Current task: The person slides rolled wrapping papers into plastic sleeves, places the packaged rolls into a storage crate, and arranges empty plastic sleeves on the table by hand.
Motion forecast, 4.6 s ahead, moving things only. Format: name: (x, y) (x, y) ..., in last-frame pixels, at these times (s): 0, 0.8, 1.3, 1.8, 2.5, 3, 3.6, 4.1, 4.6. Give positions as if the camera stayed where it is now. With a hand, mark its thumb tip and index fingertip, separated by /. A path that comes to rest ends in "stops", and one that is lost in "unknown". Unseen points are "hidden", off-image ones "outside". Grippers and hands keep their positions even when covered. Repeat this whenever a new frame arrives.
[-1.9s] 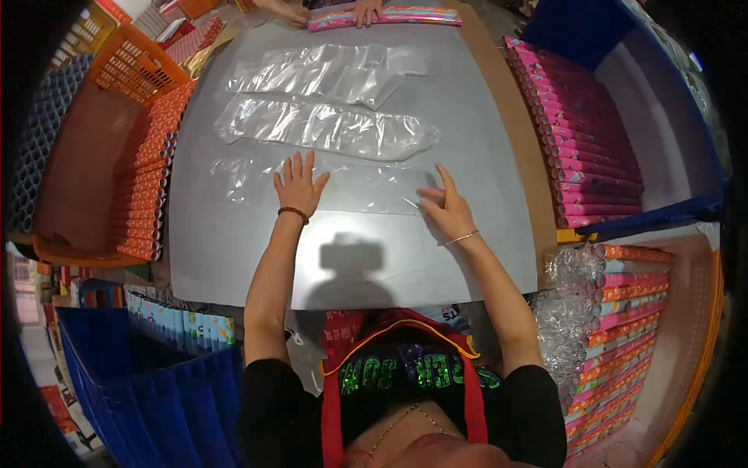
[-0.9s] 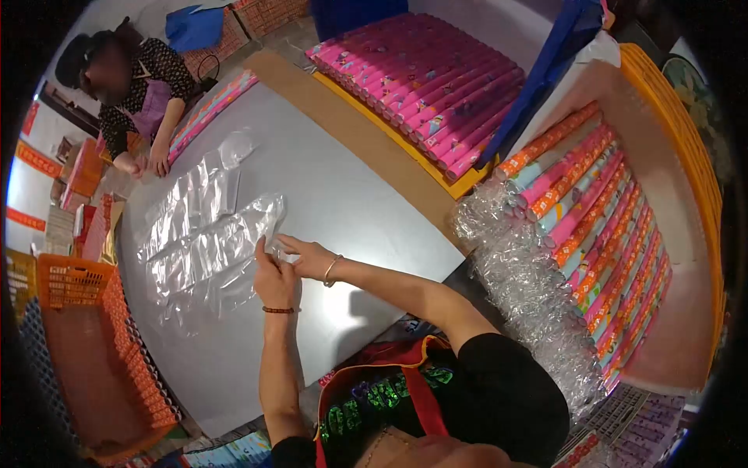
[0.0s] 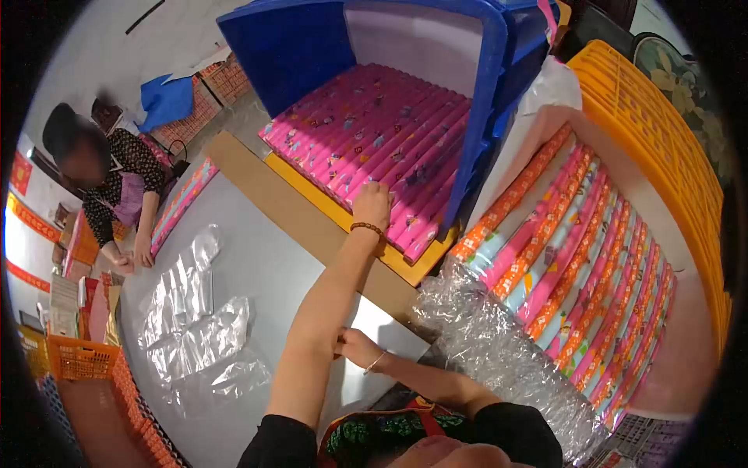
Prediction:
pink wrapping paper roll: (415, 161) (429, 164) (396, 211) (275, 286) (196, 407) (260, 436) (256, 431) (246, 424) (243, 427)
left hand: (393, 195)/(385, 191) (400, 198)/(395, 192) (369, 276)/(366, 266) (331, 399)/(316, 385) (310, 417)/(289, 404) (269, 441)/(234, 429) (256, 440)/(245, 433) (239, 438)/(234, 432) (230, 446)/(224, 442)
right hand: (329, 345)/(319, 339) (327, 337)/(321, 335) (370, 292)/(362, 285) (289, 372)/(316, 332) (259, 424)/(237, 419) (279, 416)/(262, 422) (269, 427)/(251, 417) (256, 424)/(238, 420) (252, 425)/(236, 423)

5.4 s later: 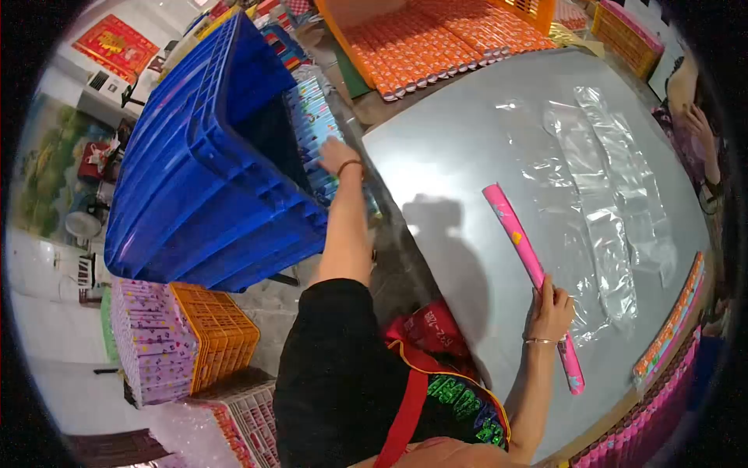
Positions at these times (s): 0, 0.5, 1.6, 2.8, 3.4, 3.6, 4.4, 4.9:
pink wrapping paper roll: (541, 284) (542, 284) (544, 287) (539, 289) (533, 290) (532, 290) (530, 291) (539, 301)
light blue wrapping paper roll: hidden (322, 145) (341, 151) (511, 278) (512, 284) (513, 286) (516, 298) (527, 308)
left hand: (339, 143)/(333, 138) (342, 149)/(340, 148) (417, 133)/(411, 117) (524, 410)/(539, 406) (520, 413)/(538, 410) (526, 413)/(545, 411) (474, 358)/(478, 353) (506, 283)/(533, 268)
right hand: (539, 291)/(549, 273) (537, 292)/(549, 274) (538, 292)/(550, 275) (532, 296)/(542, 278) (530, 300)/(535, 281) (530, 301)/(536, 281) (508, 313)/(537, 282) (520, 325)/(545, 294)

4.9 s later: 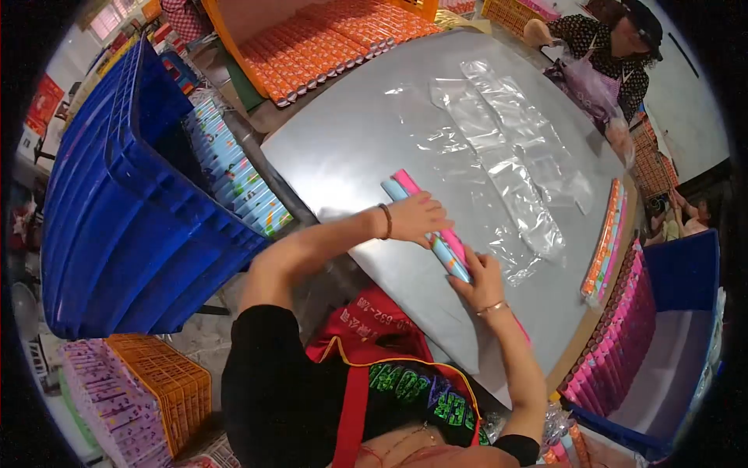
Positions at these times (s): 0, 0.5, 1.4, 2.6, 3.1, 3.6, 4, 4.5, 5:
pink wrapping paper roll: (463, 254) (484, 262) (479, 252) (480, 249) (486, 260) (486, 262) (483, 266) stops
light blue wrapping paper roll: (453, 263) (474, 271) (470, 261) (472, 259) (476, 270) (474, 270) (469, 272) stops
orange wrapping paper roll: hidden hidden hidden (341, 25) (357, 63) (393, 223) (441, 265) (445, 270) (448, 272)
left hand: (426, 247)/(448, 226) (450, 255)/(472, 235) (392, 77)/(398, 67) (362, 62)/(358, 60) (399, 131)/(401, 122) (449, 333)/(450, 329) (495, 384)/(503, 379) (501, 390)/(507, 386) (495, 387)/(500, 382)
right hand: (452, 281)/(466, 246) (455, 263)/(478, 239) (450, 251)/(471, 229) (449, 255)/(471, 229) (449, 254)/(470, 231) (449, 252)/(469, 233) stops

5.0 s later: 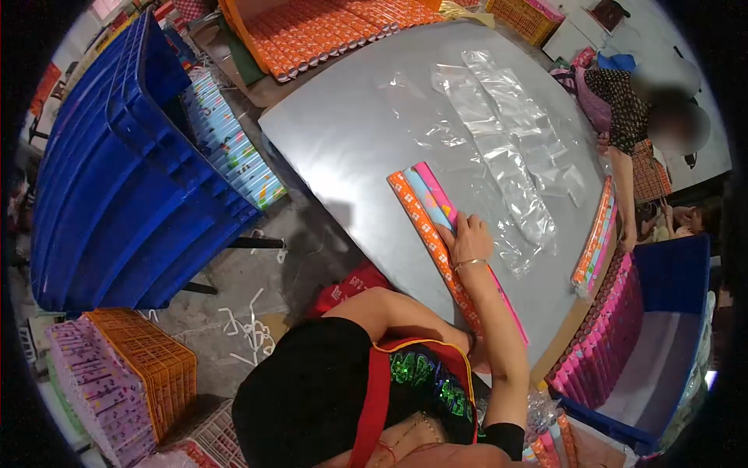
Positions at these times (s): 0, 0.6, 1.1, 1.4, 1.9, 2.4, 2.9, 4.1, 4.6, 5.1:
pink wrapping paper roll: (476, 248) (476, 247) (476, 246) (477, 250) (484, 266) (502, 282) (511, 294) (502, 287) (505, 289) (501, 309)
light blue wrapping paper roll: (463, 254) (463, 253) (464, 253) (465, 257) (474, 272) (494, 291) (503, 304) (494, 295) (496, 299) (494, 319)
orange wrapping paper roll: (439, 253) (442, 255) (444, 260) (448, 263) (463, 278) (485, 300) (495, 315) (485, 305) (486, 309) (485, 330)
left hand: (484, 371)/(489, 367) (486, 372)/(489, 368) (483, 373)/(485, 368) (468, 370)/(471, 365) (414, 213)/(460, 175) (432, 265)/(464, 227) (442, 269)/(470, 235) (424, 252)/(453, 222) (426, 251)/(450, 226) (473, 206)/(486, 181)
right hand: (439, 228)/(460, 217) (438, 227)/(460, 214) (420, 250)/(462, 213) (425, 248)/(462, 215) (429, 249)/(462, 219) (457, 293)/(483, 253) (438, 279)/(472, 241) (440, 273)/(467, 243) (438, 268)/(462, 242) (430, 287)/(449, 263)

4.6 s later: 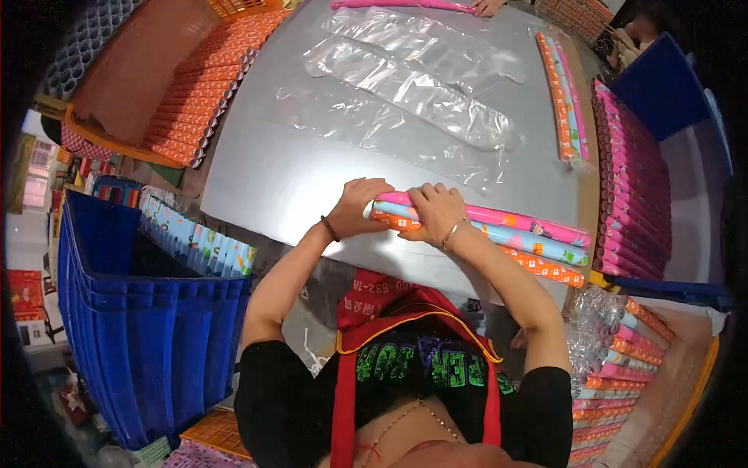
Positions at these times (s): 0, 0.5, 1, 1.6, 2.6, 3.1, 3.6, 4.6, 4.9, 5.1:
pink wrapping paper roll: (485, 215) (496, 235) (505, 242) (505, 241) (509, 219) (510, 216) (505, 218) stops
light blue wrapping paper roll: (482, 230) (494, 250) (504, 258) (504, 256) (504, 233) (505, 231) (501, 233) stops
orange wrapping paper roll: (477, 246) (492, 266) (503, 273) (500, 272) (499, 248) (500, 246) (496, 248) stops
clear plastic sleeve: (383, 135) (387, 134) (335, 139) (327, 130) (325, 135) (322, 140) (320, 147) (319, 151) (320, 155) (316, 173)
left hand: (386, 228)/(391, 192) (403, 158)/(400, 127) (353, 148)/(350, 124) (403, 167)/(402, 166) (398, 190)/(398, 185) (394, 207)/(403, 187) (401, 210)/(404, 187) (396, 224)/(417, 173) (414, 219)/(433, 170) (416, 227)/(435, 177)
right hand: (406, 235)/(413, 197) (411, 257)/(413, 225) (427, 262)/(430, 231) (426, 257)/(430, 227) (434, 229)/(444, 196) (434, 220)/(445, 192) (429, 217)/(440, 194) (428, 224)/(438, 198) (424, 222)/(436, 192) (419, 230)/(430, 196)

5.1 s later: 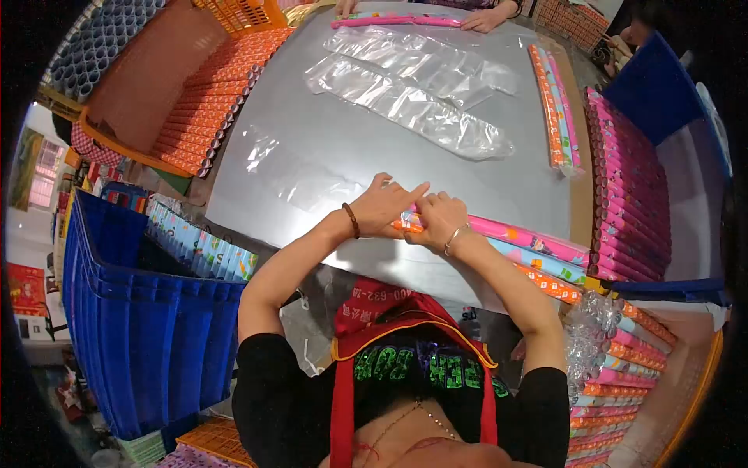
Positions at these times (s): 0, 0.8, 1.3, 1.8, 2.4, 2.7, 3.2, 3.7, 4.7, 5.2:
pink wrapping paper roll: (493, 228) (476, 230) (471, 228) (445, 224) (419, 218) (401, 219) (399, 216) (378, 209) (364, 211) (363, 212)
light blue wrapping paper roll: (490, 243) (472, 244) (466, 242) (441, 238) (416, 232) (396, 234) (393, 228) (373, 223) (359, 225) (359, 226)
orange wrapping paper roll: (485, 257) (467, 256) (460, 254) (436, 250) (412, 246) (391, 245) (387, 241) (368, 237) (353, 238) (353, 239)
clear plastic sleeve: (316, 185) (307, 218) (298, 213) (302, 216) (321, 220) (333, 225) (340, 223) (342, 218) (351, 225) (357, 225)
left hand: (406, 233)/(423, 186) (420, 246)/(446, 205) (397, 241)/(415, 202) (405, 245)/(423, 211) (426, 259)/(446, 224) (443, 269)/(454, 243) (444, 269)/(469, 239) (450, 274)/(476, 241) (423, 284)/(450, 230) (441, 282)/(462, 248)
right hand: (410, 237)/(421, 205) (451, 260)/(460, 220) (451, 259)/(459, 218) (438, 269)/(447, 213) (478, 281)/(491, 225) (451, 278)/(465, 219) (487, 288)/(514, 236) (474, 276)/(518, 241) (503, 271)/(507, 251) (466, 282)/(484, 246)

